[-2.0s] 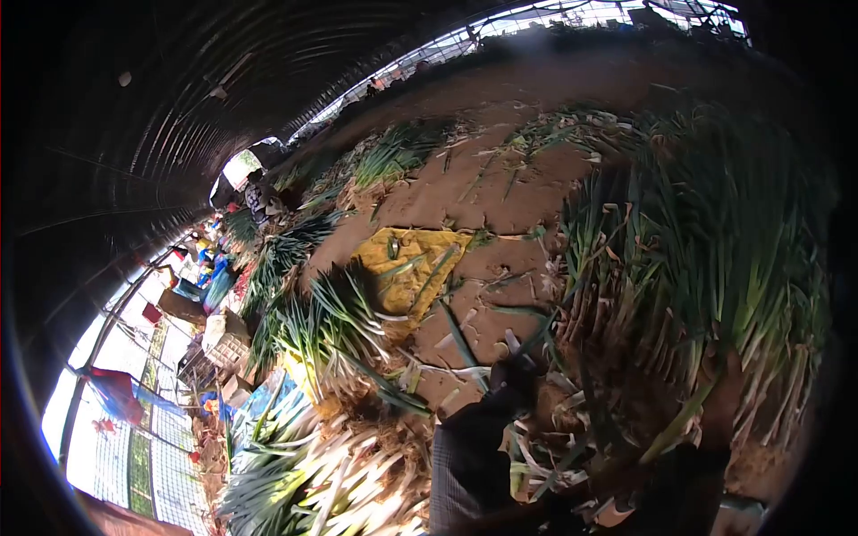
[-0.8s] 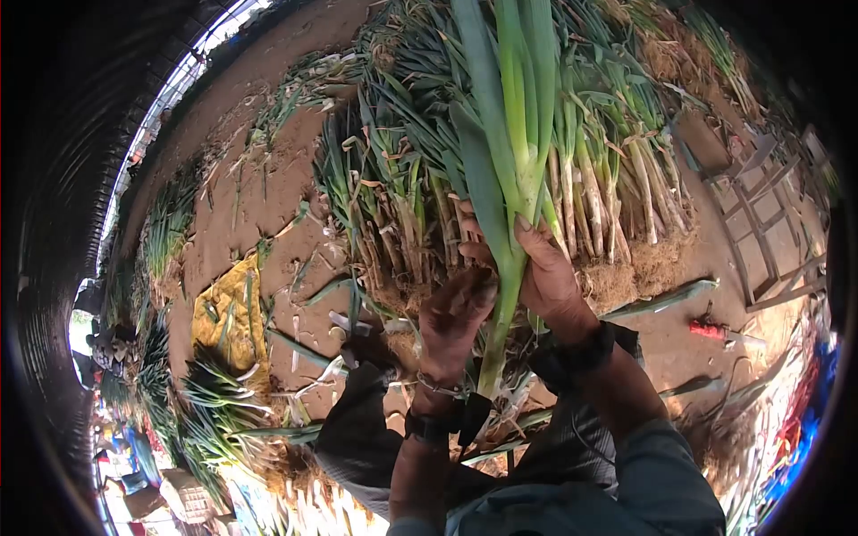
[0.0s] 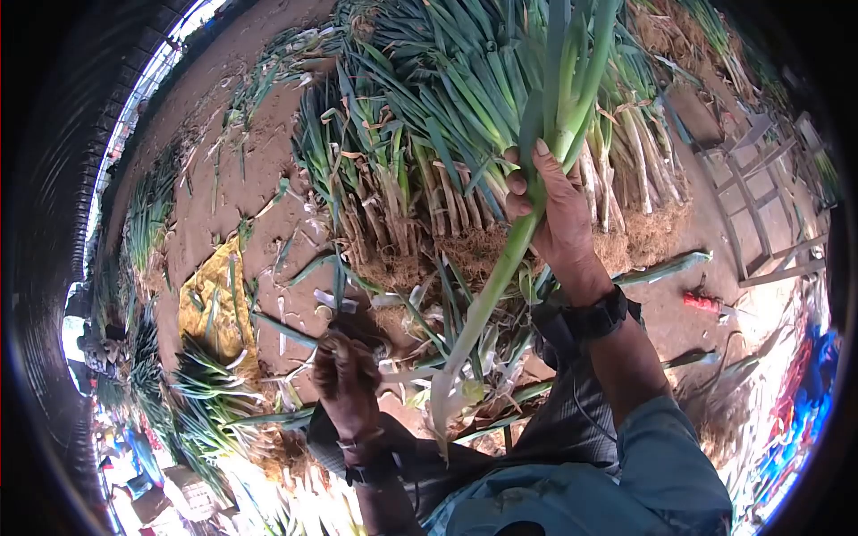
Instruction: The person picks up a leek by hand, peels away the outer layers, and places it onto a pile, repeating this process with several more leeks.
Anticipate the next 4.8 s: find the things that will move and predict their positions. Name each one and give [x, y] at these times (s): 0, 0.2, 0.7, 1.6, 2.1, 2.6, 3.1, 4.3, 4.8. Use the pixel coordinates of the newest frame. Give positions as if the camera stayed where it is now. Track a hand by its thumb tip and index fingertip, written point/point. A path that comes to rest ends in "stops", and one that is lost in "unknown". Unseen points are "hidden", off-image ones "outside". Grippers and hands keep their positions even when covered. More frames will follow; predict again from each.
leek with long white stalk: [534, 208] [524, 216] [556, 201] [556, 185] [580, 202] [578, 192] [579, 205] [692, 314] [172, 471]
left hand: [353, 345]/[354, 336] [442, 313]/[419, 285] [477, 351]/[468, 338] [477, 285]/[477, 268] [331, 420]/[338, 415] [378, 393]/[387, 381] [453, 375]/[458, 362] [329, 476]/[299, 466] [340, 505]/[328, 486]
right hand: [543, 145]/[532, 133] [532, 153]/[530, 138] [567, 135]/[572, 129] [580, 137]/[570, 120] [604, 131]/[598, 126] [608, 117]/[605, 128] [614, 135]/[604, 119] [753, 248]/[745, 266] [152, 511]/[116, 464]

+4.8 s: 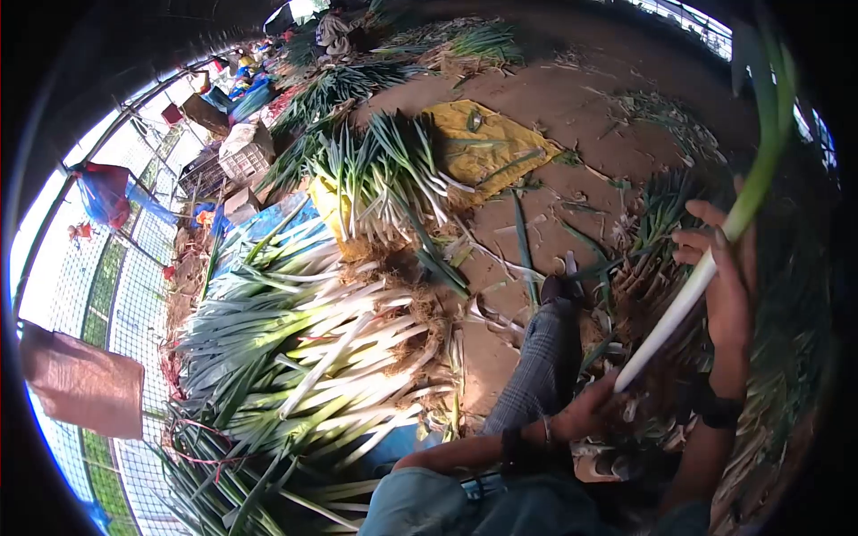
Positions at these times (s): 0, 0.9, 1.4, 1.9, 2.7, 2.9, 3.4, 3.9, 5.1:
thick leek with broad green leaves: hidden hidden [655, 264] [674, 310] [724, 349] [737, 356] [743, 341] [746, 337] [766, 386]
slender leek with drooping leaves: hidden hidden [627, 262] [633, 295] [662, 324] [643, 328] stops
left hand: [629, 393]/[635, 374] [638, 247]/[641, 234] [639, 298]/[631, 287] [630, 379]/[620, 383] [654, 432]/[660, 412] [600, 420]/[609, 403] [674, 413]/[685, 389] [688, 401]/[692, 372] [733, 402]/[738, 394]
right hand: [720, 228]/[728, 181] [743, 336]/[741, 329] [751, 364]/[747, 368] [750, 368]/[746, 362] [728, 341]/[723, 342] [751, 344]/[747, 338] [766, 352]/[762, 334] [737, 357]/[729, 356] [777, 377]/[778, 374]

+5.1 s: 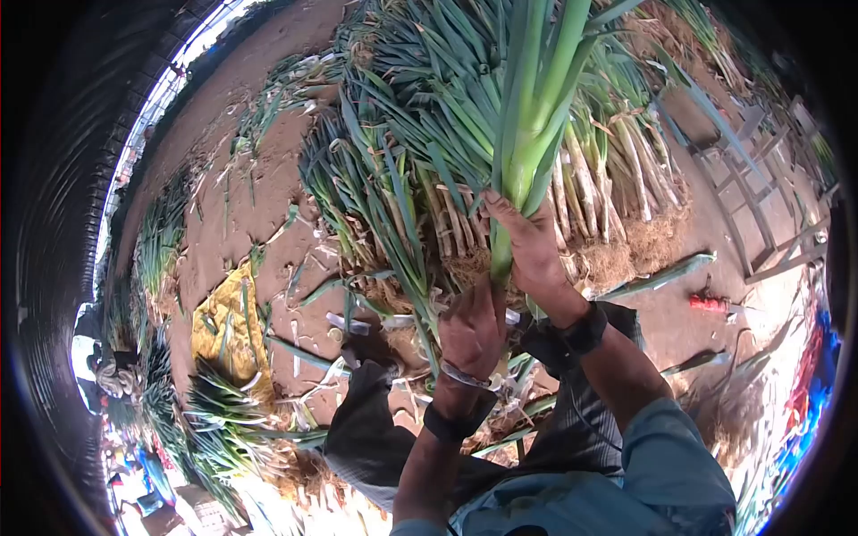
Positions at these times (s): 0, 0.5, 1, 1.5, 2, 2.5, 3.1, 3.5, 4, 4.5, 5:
thick leek with broad green leaves: [507, 214] [531, 227] [495, 242] [525, 237] [541, 223] [543, 226] [534, 208] [546, 215] [586, 217] [576, 200] [603, 200]
left hand: [498, 292]/[491, 278] [467, 378]/[463, 368] [496, 286]/[472, 282] [408, 328]/[388, 313] [506, 287]/[495, 274] [492, 432]/[485, 426] [505, 299]/[501, 272] [513, 296]/[506, 283] [297, 410]/[301, 412] [489, 308]/[476, 274] [521, 298]/[514, 288]
right hand: [495, 195]/[495, 183] [531, 173]/[512, 164] [479, 225]/[469, 196] [530, 188]/[514, 167] [547, 171]/[537, 157] [557, 165]/[548, 165] [555, 175]/[528, 144] [559, 166]/[536, 152] [643, 146]/[632, 147] [641, 143]/[617, 122] [653, 150]/[632, 124]

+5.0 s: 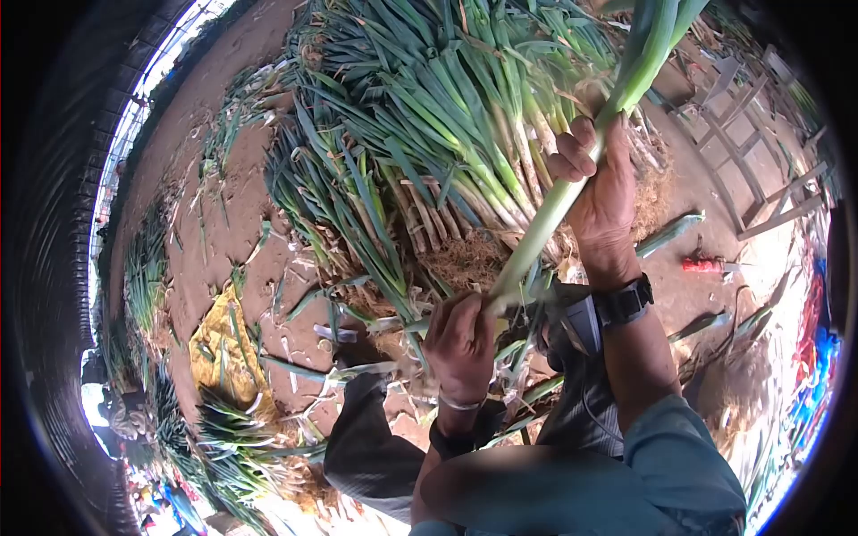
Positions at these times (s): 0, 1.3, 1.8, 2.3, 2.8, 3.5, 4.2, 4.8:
thick leek with broad green leaves: [568, 188] [551, 223] [673, 243] [773, 318] hidden hidden hidden hidden
slender leek with drooping leaves: [390, 284] [390, 284] [390, 284] [390, 284] [390, 284] [396, 296] [416, 235] [480, 187]
left hand: [488, 307]/[478, 299] [301, 384]/[302, 378] [340, 377]/[322, 351] [385, 408]/[386, 395] [384, 356]/[390, 355] [428, 315]/[425, 315] [425, 290]/[428, 274] [450, 294]/[423, 267]
right hand: [623, 120]/[595, 91] [652, 138]/[634, 134] [767, 173]/[759, 196] [825, 294]/[817, 291] unknown

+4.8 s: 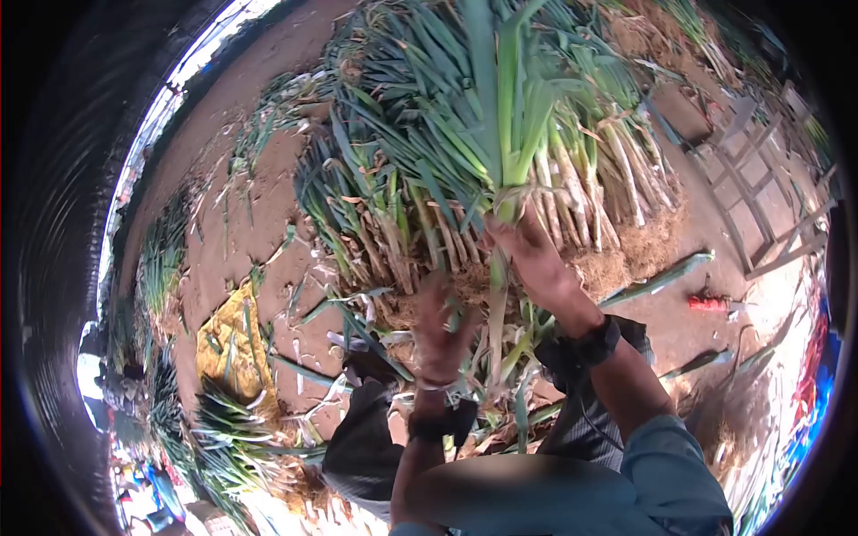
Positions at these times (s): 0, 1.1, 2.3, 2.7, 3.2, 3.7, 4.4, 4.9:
slender leek with drooping leaves: [505, 214] [444, 242] [498, 213] [521, 211] [527, 214] [550, 211] [514, 218] [532, 214]
left hand: [468, 307]/[448, 281] [436, 280]/[425, 274] [471, 244]/[456, 218] [392, 270]/[383, 245] [523, 265]/[521, 254] [493, 434]/[491, 429] [504, 291]/[501, 263] [508, 282]/[502, 272]
right hand: [492, 220]/[485, 205] [460, 255]/[445, 227] [501, 210]/[498, 177] [522, 198]/[512, 180] [528, 196]/[526, 182] [574, 169]/[567, 165] [523, 194]/[504, 178] [530, 195]/[524, 190]

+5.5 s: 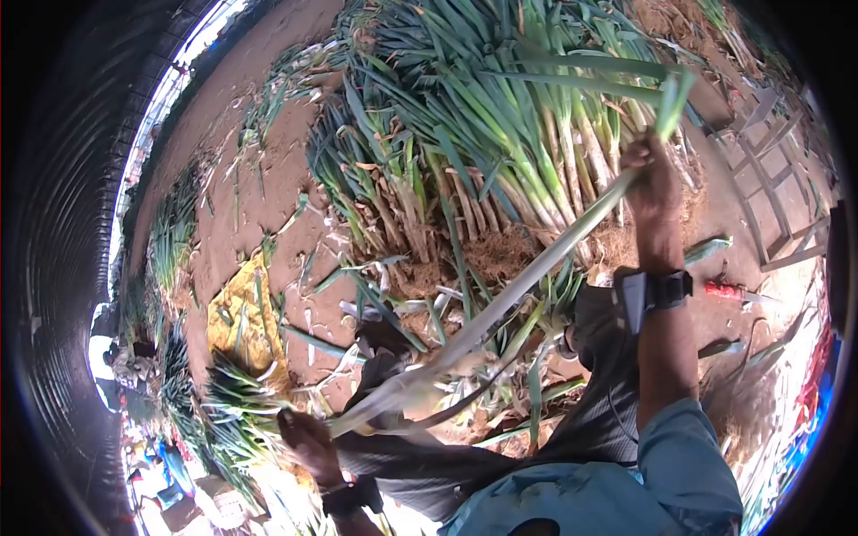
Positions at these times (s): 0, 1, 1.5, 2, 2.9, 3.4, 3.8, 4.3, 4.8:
slender leek with drooping leaves: [619, 188] [589, 198] [607, 195] [581, 203] [209, 412] [149, 442] hidden hidden hidden
left hand: [287, 418]/[292, 415] [556, 286]/[553, 252] [436, 440]/[454, 444] [457, 387]/[432, 353] [509, 451]/[511, 432] [243, 493]/[248, 478] [265, 434]/[250, 431] [409, 259]/[402, 251] [423, 240]/[420, 246]
right hand: [655, 133]/[646, 131] [611, 133]/[598, 121] [629, 126]/[615, 119] [599, 139]/[590, 141] [599, 213]/[591, 198] [214, 495]/[190, 470] [343, 344]/[344, 312] [489, 203]/[486, 189] [512, 182]/[512, 172]

